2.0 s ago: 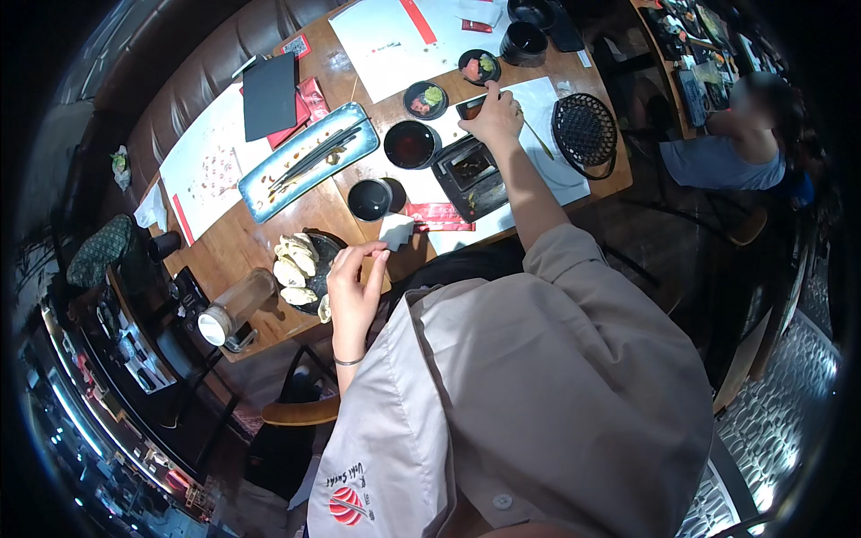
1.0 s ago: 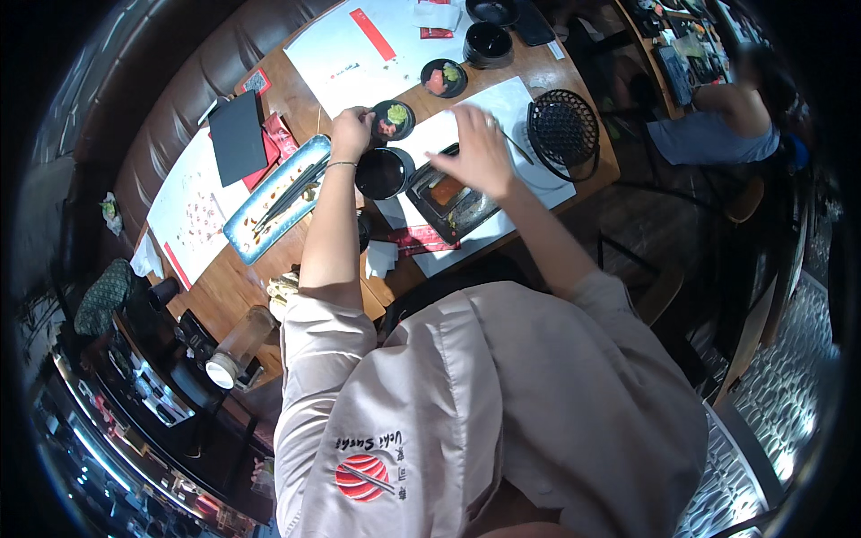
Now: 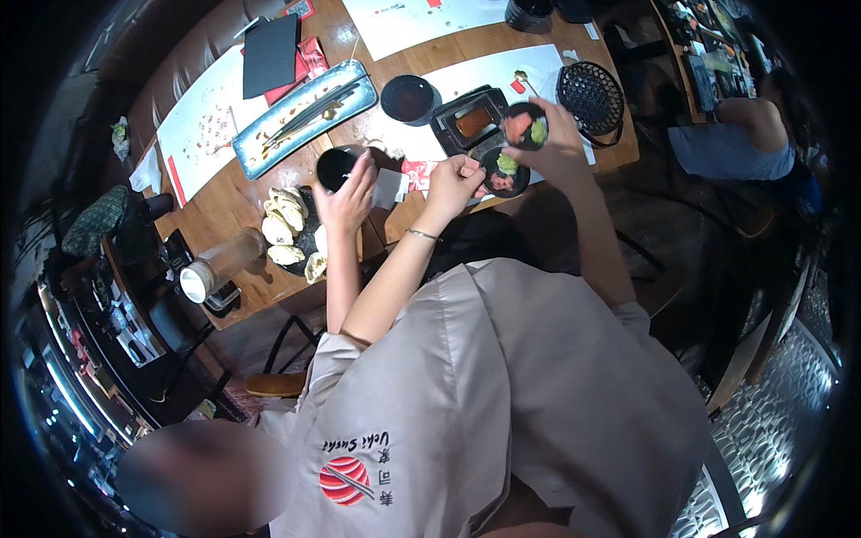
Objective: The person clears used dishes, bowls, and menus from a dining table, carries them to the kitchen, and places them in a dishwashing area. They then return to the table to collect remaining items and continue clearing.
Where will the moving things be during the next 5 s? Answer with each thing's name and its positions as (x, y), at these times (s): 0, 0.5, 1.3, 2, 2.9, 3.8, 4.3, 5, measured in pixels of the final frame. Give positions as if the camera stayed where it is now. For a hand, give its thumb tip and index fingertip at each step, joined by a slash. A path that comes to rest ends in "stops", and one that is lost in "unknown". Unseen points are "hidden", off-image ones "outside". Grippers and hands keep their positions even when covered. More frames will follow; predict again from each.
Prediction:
round ginger and wasabi dish: (526, 128) (492, 168) (478, 161) (460, 184) stops
black bowl with dark broth: (409, 100) (409, 100) (409, 100) (409, 100) (416, 126) (233, 175) (224, 162) (226, 175)
left hand: (483, 170)/(480, 172) (470, 168)/(470, 168) (458, 164)/(463, 163) (368, 236)/(380, 231) (290, 275)/(302, 265) (273, 271)/(285, 258) (272, 248)/(286, 237) (346, 245)/(360, 239)
right hand: (507, 153)/(533, 100) (485, 191)/(499, 140) (473, 186)/(487, 132) (427, 157)/(425, 91) (380, 174)/(374, 117) (231, 203)/(208, 170) (230, 183)/(206, 137) (580, 3)/(579, 15)

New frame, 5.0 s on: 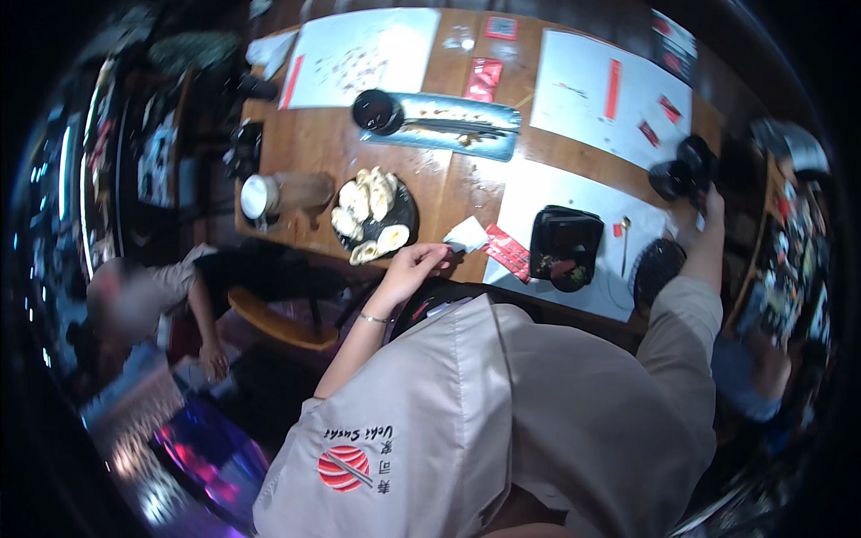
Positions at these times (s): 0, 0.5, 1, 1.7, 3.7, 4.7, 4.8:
black bowl with dark broth: (378, 112) (378, 112) (378, 112) (360, 97) (372, 113) stops
empty black bowl: (697, 157) (698, 156) (702, 113) (405, 103) (378, 122) stops
gold spoon: (624, 245) (624, 245) (624, 245) (624, 245) (584, 149) (449, 123) (449, 123)
left hand: (438, 247)/(447, 248) (442, 274)/(450, 273) (396, 154)/(381, 135) (377, 117)/(352, 77) (377, 215)/(360, 187) (396, 217)/(397, 207) (417, 211)/(419, 203)
right hand: (708, 178)/(700, 187) (704, 173)/(706, 182) (721, 137)/(724, 133) (434, 99)/(439, 92) (597, 167)/(603, 165) (627, 232)/(631, 225) (628, 248)/(626, 246)

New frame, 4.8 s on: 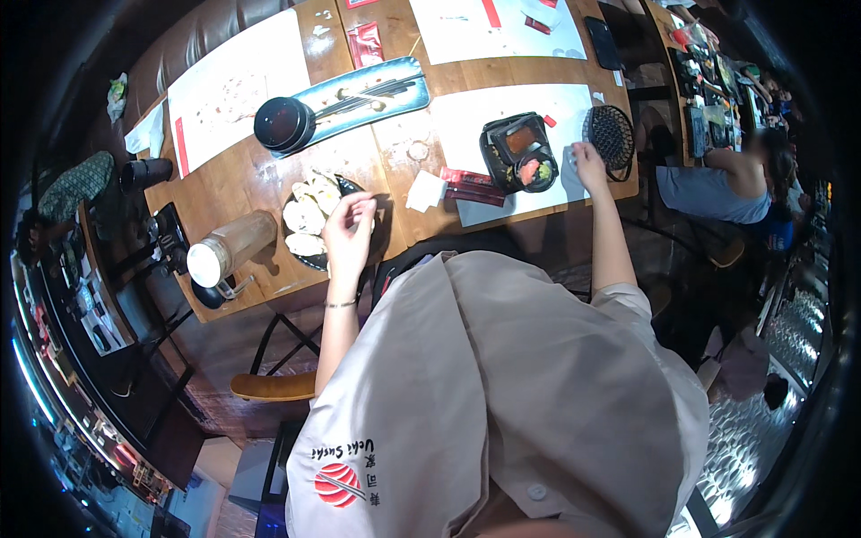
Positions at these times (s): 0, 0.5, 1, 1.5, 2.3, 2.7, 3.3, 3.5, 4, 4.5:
small rectangular soy sauce dish: (521, 139) (516, 144) (488, 150) (439, 156) (365, 222) (332, 250) (322, 266) (322, 269) (313, 288) (342, 346)
round ginger and wasabi dish: (537, 172) (532, 178) (507, 187) (475, 196) (420, 242) (390, 259) (381, 278) (380, 284) (369, 300) (396, 337)
stack of black square plates: (519, 153) (517, 157) (490, 168) (449, 178) (388, 226) (361, 245) (351, 262) (351, 266) (341, 282) (367, 328)
black bowl with dark broth: (282, 122) (282, 122) (282, 122) (282, 122) (282, 122) (302, 119) (298, 118) (300, 118) (295, 125) (289, 141)
empty black bowl: (291, 132) (291, 132) (291, 132) (291, 132) (291, 132) (311, 127) (308, 127) (308, 126) (304, 133) (301, 148)
long blue rectangular plate: (348, 104) (348, 104) (348, 104) (348, 104) (348, 104) (368, 105) (369, 104) (374, 105) (366, 111) (379, 109)
gold spoon: (362, 97) (362, 97) (362, 97) (362, 97) (362, 97) (386, 95) (388, 94) (392, 95) (388, 103) (409, 100)
left hand: (374, 204)/(371, 195) (488, 141)/(484, 151) (452, 151)/(449, 162) (383, 177)/(409, 159) (325, 252)/(369, 205) (308, 284)/(323, 248) (298, 297)/(311, 264) (298, 298)/(312, 266) (301, 314)/(312, 285) (340, 370)/(340, 335)
right hand: (574, 143)/(570, 143) (546, 145)/(535, 142) (523, 153)/(518, 146) (485, 145)/(475, 139) (481, 121)/(477, 99) (452, 74)/(442, 84) (456, 68)/(437, 72) (457, 70)/(437, 74) (454, 73)/(433, 77) (476, 54)/(451, 59)

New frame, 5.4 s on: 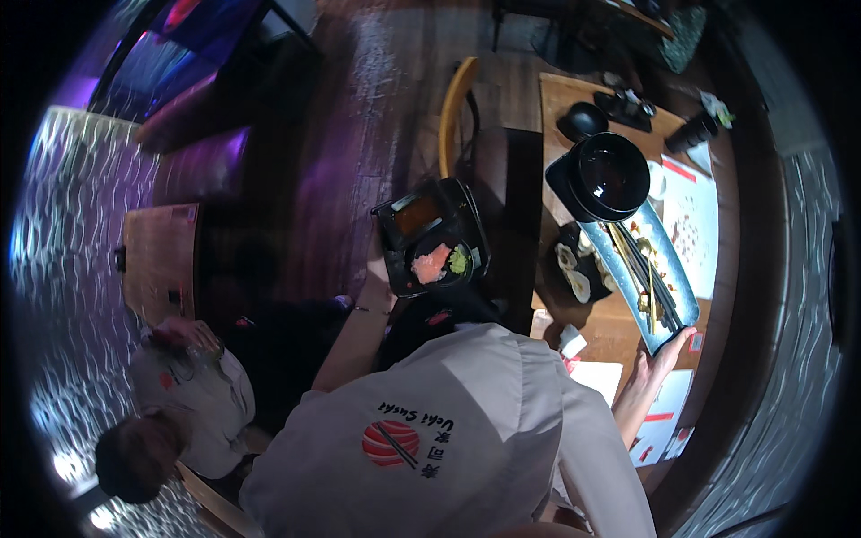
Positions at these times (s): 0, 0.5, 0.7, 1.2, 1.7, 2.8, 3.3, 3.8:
small rectangular soy sauce dish: (416, 215) (292, 201) (266, 186) (255, 106) (267, 20) outside outside outside
round ginger and wasabi dish: (440, 262) (323, 228) (294, 206) (275, 115) (286, 20) outside outside outside
stack of black square plates: (432, 237) (309, 211) (282, 194) (269, 110) (279, 19) outside outside outside
black bowl with dark broth: (611, 175) (457, 72) (396, 53) outside outside outside outside outside
empty black bowl: (601, 183) (455, 83) (395, 64) (338, 4) outside outside outside outside
long blue rectangular plate: (632, 256) (501, 130) (440, 89) (375, 5) outside outside outside outside
gold spoon: (651, 293) (534, 158) (465, 102) (389, 5) outside outside outside outside
left hand: (368, 216)/(413, 206) (266, 220)/(297, 195) (245, 199)/(273, 178) (235, 122)/(255, 109) (249, 28)/(269, 21) outside outside outside
right hand: (694, 328)/(678, 309) (618, 185)/(600, 177) (560, 130)/(539, 121) (464, 6)/(452, 12) outside outside outside outside

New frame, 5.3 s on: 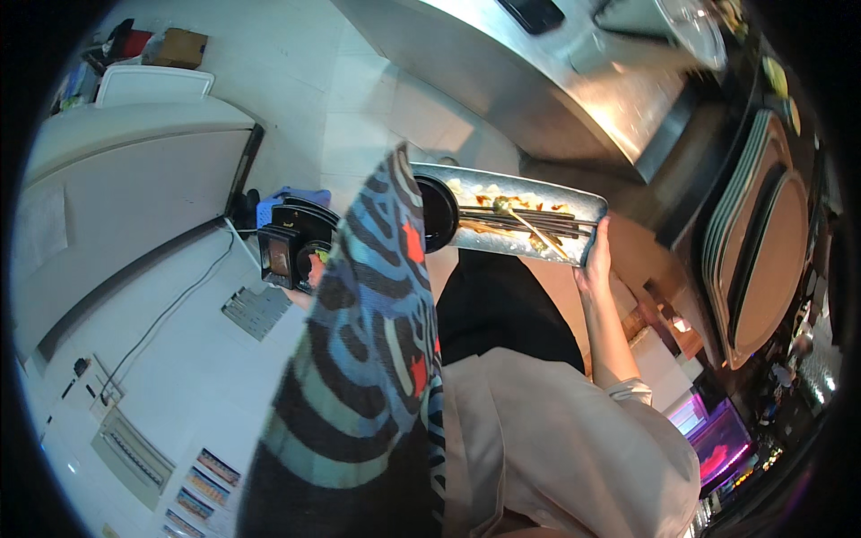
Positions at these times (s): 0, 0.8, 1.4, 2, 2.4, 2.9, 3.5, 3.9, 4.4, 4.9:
small rectangular soy sauce dish: (277, 256) (189, 16) hidden hidden hidden hidden hidden hidden hidden hidden
round ginger and wasabi dish: (315, 266) (205, 11) hidden hidden hidden hidden hidden hidden hidden hidden
stack of black square plates: (299, 245) (200, 11) hidden hidden hidden hidden hidden hidden hidden hidden
black bowl with dark broth: (430, 213) outside hidden hidden hidden hidden hidden hidden hidden hidden
empty black bowl: (443, 217) outside hidden hidden hidden hidden hidden hidden hidden hidden
long blue rectangular plate: (504, 215) outside hidden hidden hidden hidden hidden hidden hidden hidden
gold spoon: (530, 227) outside hidden hidden hidden hidden hidden hidden hidden hidden
left hand: (272, 251)/(291, 220) (172, 30)/(194, 16) unknown
right hand: (607, 219)/(580, 211) outside unknown

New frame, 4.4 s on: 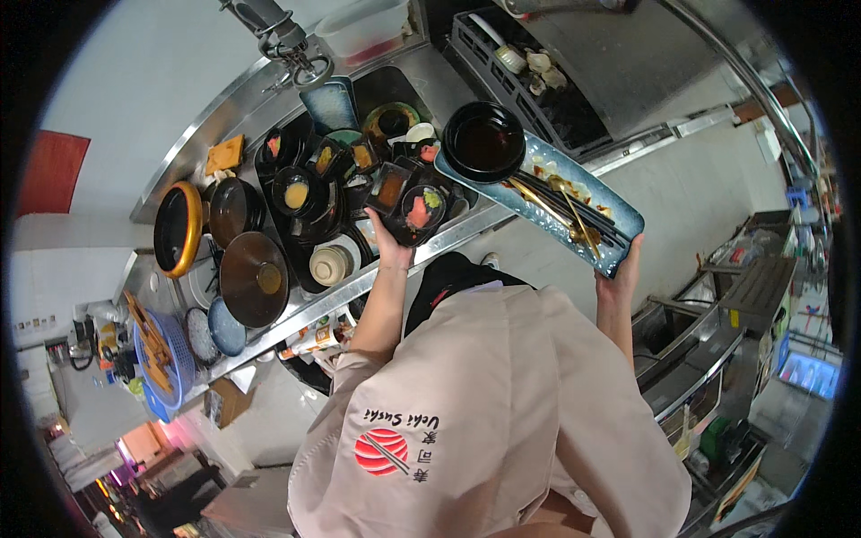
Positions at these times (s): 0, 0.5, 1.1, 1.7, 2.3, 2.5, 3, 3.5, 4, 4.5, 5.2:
small rectangular soy sauce dish: (389, 188) (400, 160) (406, 152) (404, 146) hidden hidden hidden hidden hidden hidden hidden
round ginger and wasabi dish: (424, 208) (427, 189) (433, 181) hidden hidden hidden hidden hidden hidden hidden hidden
stack of black square plates: (413, 200) (416, 177) (418, 169) (409, 160) (391, 152) (386, 153) (381, 157) hidden hidden hidden hidden
black bowl with dark broth: (484, 140) (456, 131) (462, 125) (456, 141) (445, 130) (439, 130) (426, 132) (422, 139) (391, 176) (368, 210) (360, 247)
empty black bowl: (482, 151) (455, 142) (462, 136) (456, 151) (446, 140) (439, 140) (427, 142) (427, 149) (396, 186) (376, 216) (367, 251)
long blue rectangular plate: (548, 198) (523, 176) (529, 171) (526, 180) (515, 173) (510, 170) (500, 168) (495, 172) (472, 183) (469, 168) (456, 164)
gold spoon: (577, 219) (558, 193) (563, 188) (558, 198) (549, 189) (544, 184) (535, 178) (521, 178) (489, 185) (499, 171) (491, 161)
left hand: (365, 208)/(397, 190) (376, 178)/(397, 167) (380, 169)/(393, 171) (378, 154)/(377, 178) (377, 155)/(376, 176) (378, 157)/(376, 178) (374, 164)/(383, 171) (430, 180)/(455, 105) (387, 212)/(419, 153) (375, 242)/(386, 179) (389, 252)/(349, 230)
right hand: (641, 236)/(617, 220) (623, 194)/(598, 186) (626, 192)/(601, 183) (621, 199)/(596, 191) (609, 188)/(583, 180) (605, 181)/(578, 173) (593, 170)/(568, 164) (582, 160)/(557, 161) (553, 160)/(528, 166) (562, 155)/(542, 156) (555, 145)/(533, 149)

